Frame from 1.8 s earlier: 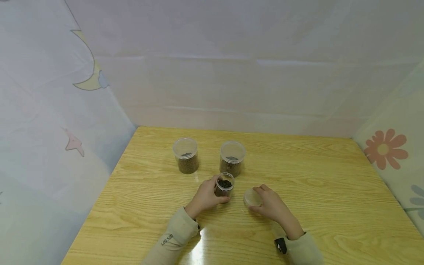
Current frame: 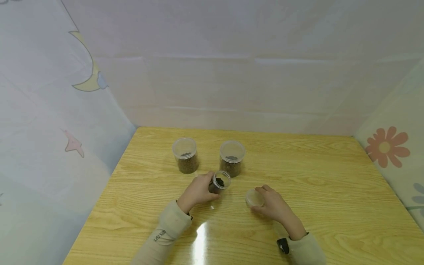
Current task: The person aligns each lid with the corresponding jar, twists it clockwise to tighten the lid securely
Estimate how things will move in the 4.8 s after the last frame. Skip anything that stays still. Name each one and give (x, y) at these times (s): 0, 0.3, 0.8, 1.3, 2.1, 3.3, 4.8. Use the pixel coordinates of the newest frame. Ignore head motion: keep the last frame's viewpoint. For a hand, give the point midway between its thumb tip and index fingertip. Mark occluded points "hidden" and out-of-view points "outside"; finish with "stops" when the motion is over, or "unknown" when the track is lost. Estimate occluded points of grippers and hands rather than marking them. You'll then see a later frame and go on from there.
small clear jar with dark contents: (219, 183) (222, 184) (225, 184) (226, 185) (227, 184) (226, 185) (225, 191)
small translucent round lid: (255, 198) (256, 198) (256, 194) (254, 187) (246, 181) (235, 181) (233, 188)
left hand: (223, 188) (224, 190) (226, 191) (226, 191) (226, 190) (227, 191) (227, 196)
right hand: (259, 200) (259, 200) (259, 195) (257, 188) (248, 184) (237, 182) (236, 190)

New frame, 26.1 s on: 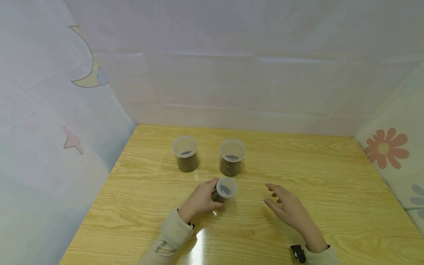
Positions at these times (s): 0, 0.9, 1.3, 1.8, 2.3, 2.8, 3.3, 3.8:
small clear jar with dark contents: (223, 191) (226, 195) (228, 195) (232, 195) (236, 195) (242, 195) (245, 194) (249, 193)
small translucent round lid: (227, 187) (228, 189) (230, 190) (234, 190) (239, 191) (244, 190) (248, 190) (252, 188)
left hand: (228, 196) (234, 200) (237, 201) (240, 200) (245, 200) (250, 201) (253, 200) (256, 200)
right hand: (270, 194) (287, 195) (293, 196) (295, 197) (297, 198) stops

